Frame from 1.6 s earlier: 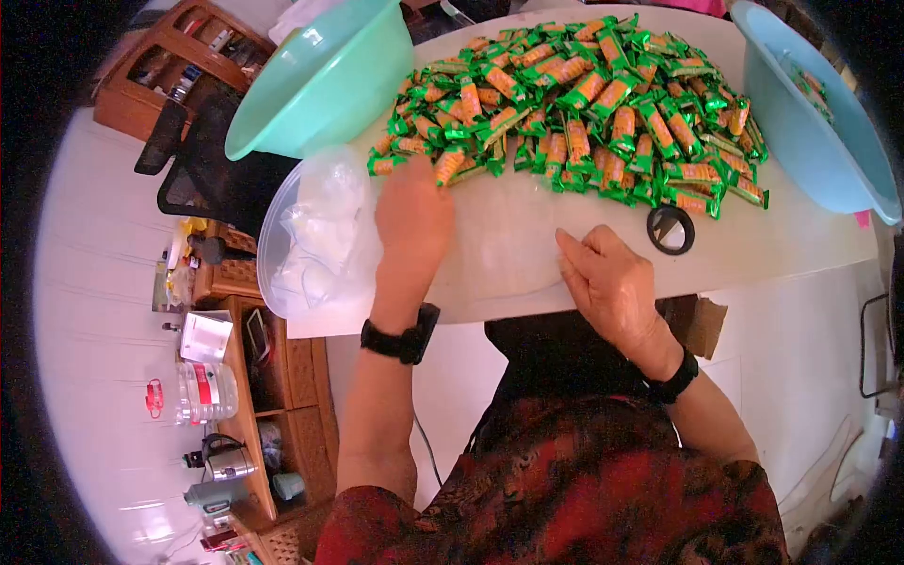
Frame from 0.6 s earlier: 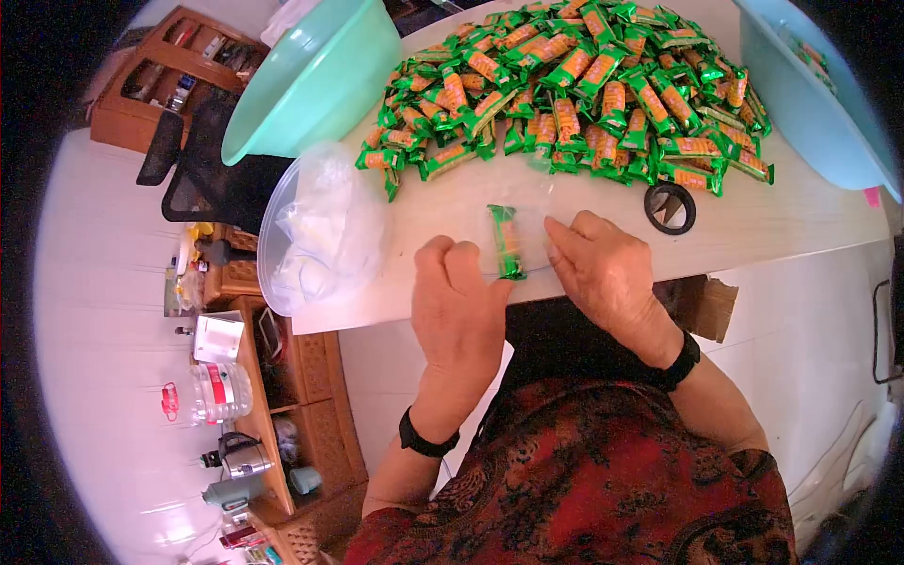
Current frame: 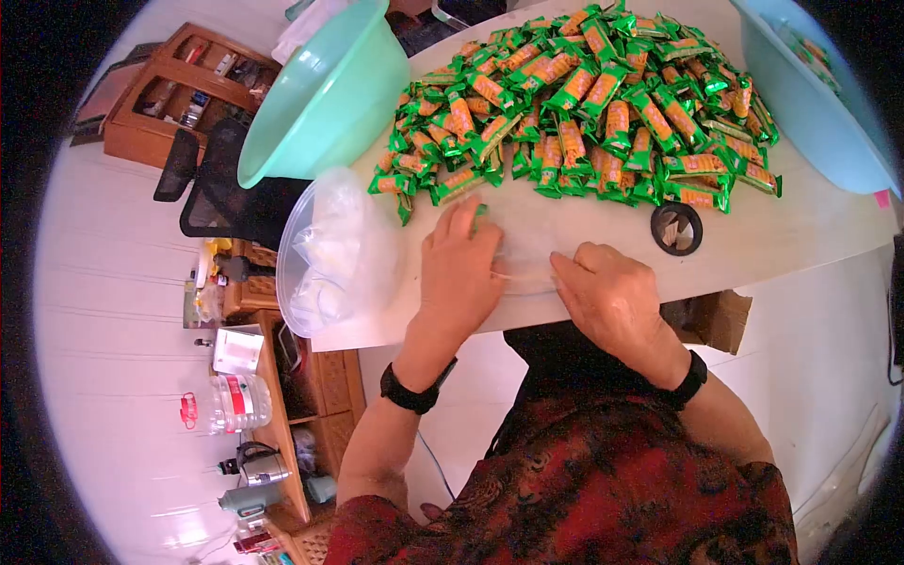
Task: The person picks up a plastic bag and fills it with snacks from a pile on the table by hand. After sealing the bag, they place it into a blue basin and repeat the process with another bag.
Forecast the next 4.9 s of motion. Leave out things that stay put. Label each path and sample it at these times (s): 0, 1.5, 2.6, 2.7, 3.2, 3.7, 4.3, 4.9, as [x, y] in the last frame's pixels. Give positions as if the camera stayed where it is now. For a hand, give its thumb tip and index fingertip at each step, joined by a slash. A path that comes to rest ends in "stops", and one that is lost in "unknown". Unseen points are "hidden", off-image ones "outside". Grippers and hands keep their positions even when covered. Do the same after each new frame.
green and orange snack packet: [480, 215] [473, 243] stops
green and orange snack packet: [460, 184] [511, 313] [486, 212] [490, 230] [492, 241] stops
green and orange snack packet: [496, 134] [496, 134] [496, 134] [496, 134] [501, 132] [476, 216] [524, 297] [532, 295]
left hand: [498, 263]/[497, 236] [500, 339]/[488, 327] [503, 259]/[498, 223] [498, 258]/[497, 218] [492, 172]/[503, 159] [454, 267]/[484, 234] [510, 347]/[528, 310] [508, 351]/[525, 320]
right hand: [563, 279]/[569, 274] [561, 274]/[562, 258] [565, 278]/[564, 265] [567, 280]/[565, 262] [567, 277]/[562, 256] [566, 277]/[564, 260] [564, 272]/[564, 255] [564, 271]/[572, 268]

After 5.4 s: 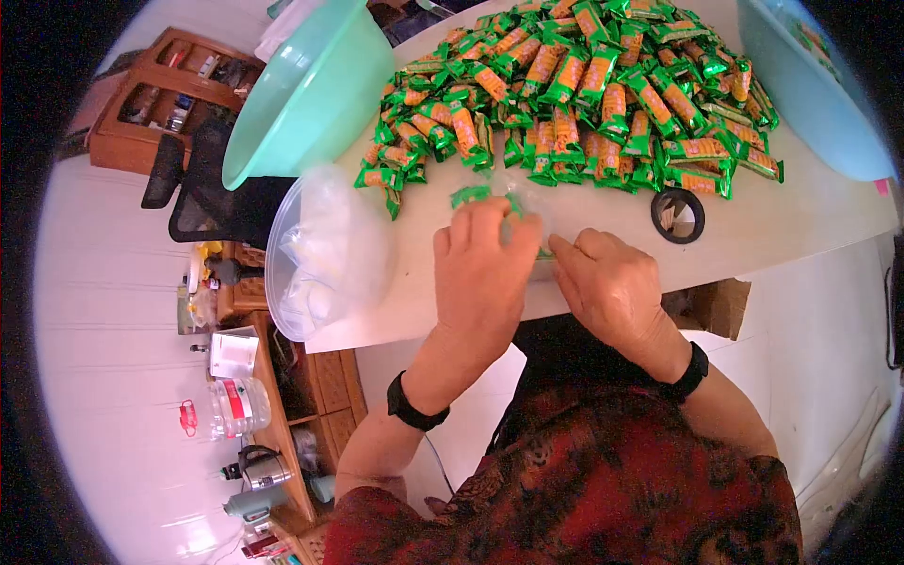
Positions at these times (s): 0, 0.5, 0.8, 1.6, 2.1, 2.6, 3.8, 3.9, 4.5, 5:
clear zip plastic bag: [506, 215] [511, 225] [511, 227] [507, 227] [515, 210] [524, 207] [512, 221] [514, 221] [511, 223] [507, 224]
green and orange snack packet: [517, 223] [512, 204] stops
green and orange snack packet: [465, 130] [465, 130] [461, 124] [532, 275] [540, 243] [541, 212] [538, 202] stops
green and orange snack packet: hidden hidden [483, 139] [483, 139] [483, 139] [483, 139] [483, 139] [480, 132] [437, 224] [536, 298]
left hand: [517, 252]/[524, 233] [504, 215]/[499, 161] [475, 164]/[474, 136] [521, 327]/[548, 298] [530, 258]/[526, 213] [532, 234]/[528, 193] [483, 222]/[473, 161] [493, 176]/[483, 137] [466, 279]/[470, 237] [538, 350]/[551, 320]
right hand: [562, 265]/[566, 255] [568, 267]/[564, 250] [567, 268]/[562, 250] [568, 266]/[559, 233] [568, 266]/[564, 235] [568, 267]/[564, 235] [574, 274]/[562, 244] [574, 276]/[562, 243] [570, 270]/[568, 254] [569, 263]/[564, 239]

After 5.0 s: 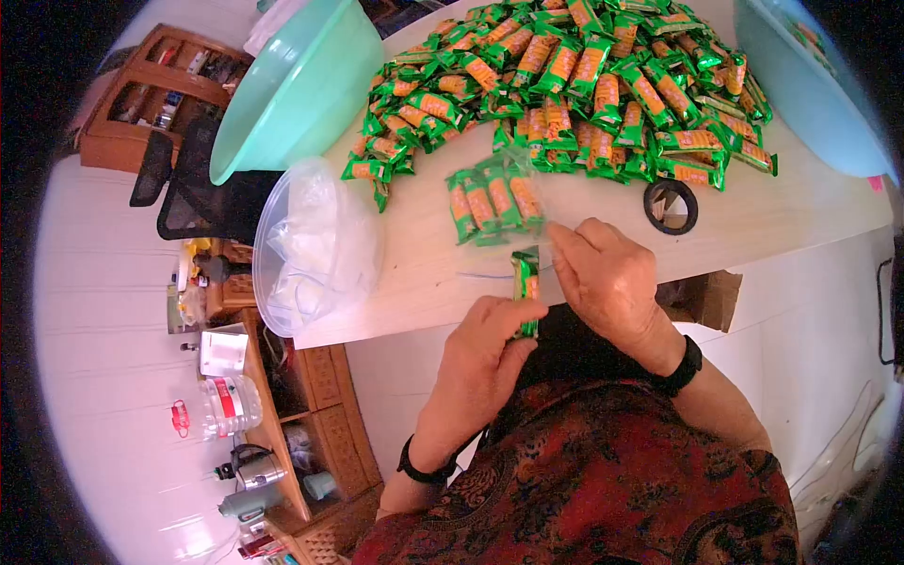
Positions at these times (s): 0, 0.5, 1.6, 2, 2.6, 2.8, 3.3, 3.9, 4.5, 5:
clear zip plastic bag: [497, 215] [499, 206] [501, 204] [501, 205] [547, 205] [547, 209] [524, 196] [503, 198] [500, 199] [507, 184]
green and orange snack packet: [527, 290] [480, 229] [479, 212] [474, 201] hidden hidden hidden [478, 204] stops
green and orange snack packet: [537, 124] [537, 124] [537, 124] [537, 124] [537, 124] [547, 124] [522, 111] [532, 318] [506, 223] [494, 182]
left hand: [530, 343]/[543, 312] [483, 265]/[472, 233] [488, 255]/[479, 231] [487, 240]/[479, 196] [528, 197]/[556, 152] [538, 170]/[557, 136] [500, 164]/[502, 127] [527, 369]/[528, 370] [520, 266]/[523, 250] [499, 211]/[496, 181]

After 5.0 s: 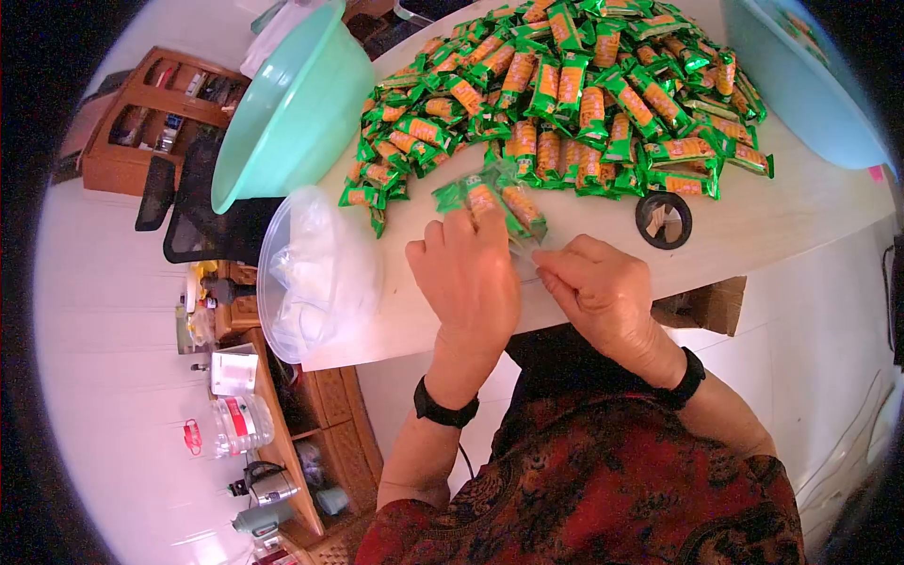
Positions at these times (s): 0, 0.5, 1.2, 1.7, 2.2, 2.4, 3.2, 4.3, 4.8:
clear zip plastic bag: [494, 209] [533, 227] [498, 230] [490, 224] [489, 224] [491, 224] [495, 222] [502, 214] [518, 216]
green and orange snack packet: [547, 85] [547, 85] [479, 244] [512, 301] [497, 271] [535, 258] [512, 242] [511, 229] hidden
left hand: [489, 236]/[484, 206] [524, 161]/[530, 139] [432, 308]/[435, 281] [470, 346]/[470, 323] [483, 330]/[473, 301] [531, 333]/[514, 287] [529, 279]/[525, 276] [515, 244]/[517, 225] [499, 234]/[520, 216]
right hand: [547, 275]/[543, 262] [551, 278]/[545, 265] [550, 272]/[547, 261] [550, 264]/[552, 253] [549, 258]/[553, 246] [550, 259]/[552, 246] [552, 258]/[552, 243] [557, 260]/[555, 247] [554, 265]/[556, 254]

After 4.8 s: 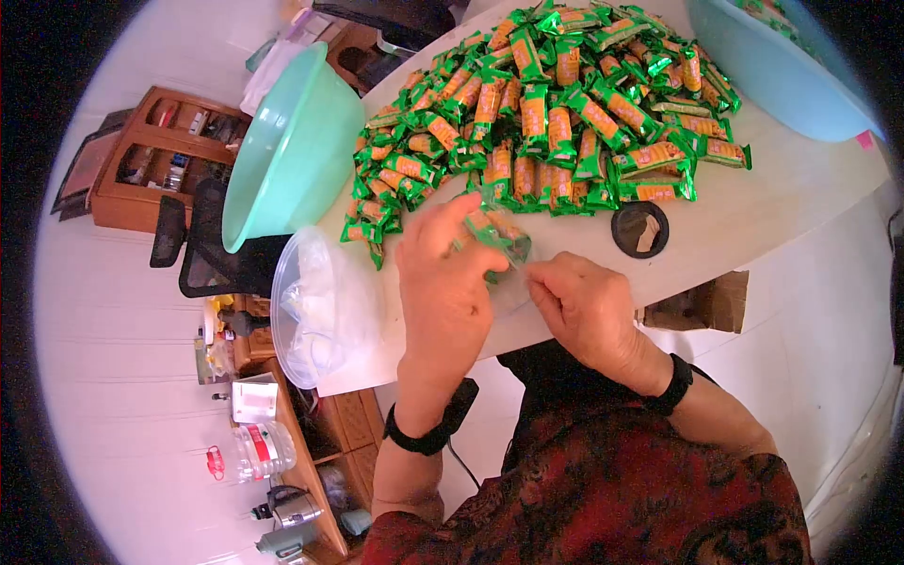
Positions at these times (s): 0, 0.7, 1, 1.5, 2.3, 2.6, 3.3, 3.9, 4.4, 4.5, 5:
clear zip plastic bag: [494, 243] [482, 249] [477, 250] [471, 251] [480, 229] [477, 232] [418, 295] [451, 337] [449, 327] [450, 332] [460, 358]
green and orange snack packet: [441, 131] [420, 163] [477, 334] [495, 297] [501, 226] [492, 220] hidden hidden hidden hidden hidden
left hand: [476, 262]/[494, 244] [434, 191]/[420, 153] [467, 390]/[472, 347] [504, 326]/[515, 292] [509, 261]/[510, 234] [498, 248]/[491, 229] [397, 265]/[403, 266] [422, 303]/[424, 298] [450, 341]/[424, 302] [445, 336]/[425, 307] [413, 349]/[409, 344]
right hand: [533, 285]/[533, 275] [533, 285]/[533, 276] [535, 280]/[538, 270] [534, 281]/[543, 272] [538, 283]/[545, 271] [539, 277]/[544, 267] [477, 245]/[486, 237] [488, 246]/[514, 243] [504, 248]/[508, 231] [507, 267]/[504, 233] [515, 261]/[533, 257]

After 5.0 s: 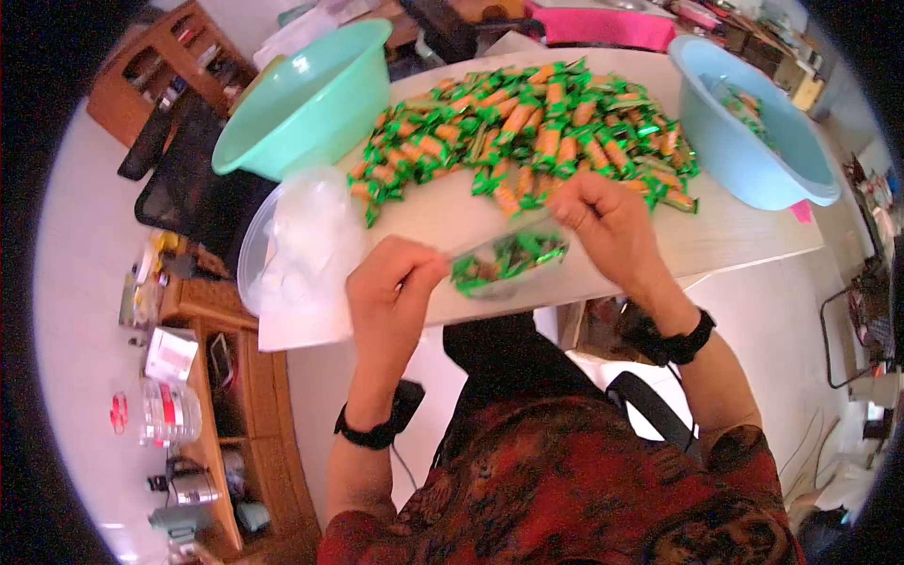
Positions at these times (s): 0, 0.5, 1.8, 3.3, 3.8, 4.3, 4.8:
clear zip plastic bag: [506, 258] [522, 327] hidden [781, 142] stops
clear zip plastic bag: hidden hidden [297, 254] [509, 310] [459, 215] [454, 243] [432, 242]
green and orange snack packet: [504, 199] [504, 199] [504, 199] [504, 199] [504, 199] [504, 199] [508, 225]
left hand: [435, 269]/[433, 262] [579, 301]/[567, 295] [286, 228]/[289, 232] [465, 285]/[471, 275] [396, 234]/[387, 216] [420, 281]/[426, 264] [506, 225]/[511, 207]
right hand: [546, 210]/[555, 214] [615, 289]/[639, 284] [596, 293]/[590, 281] [511, 321]/[514, 261] [538, 198]/[524, 173] [501, 270]/[500, 255] [499, 281]/[502, 270]

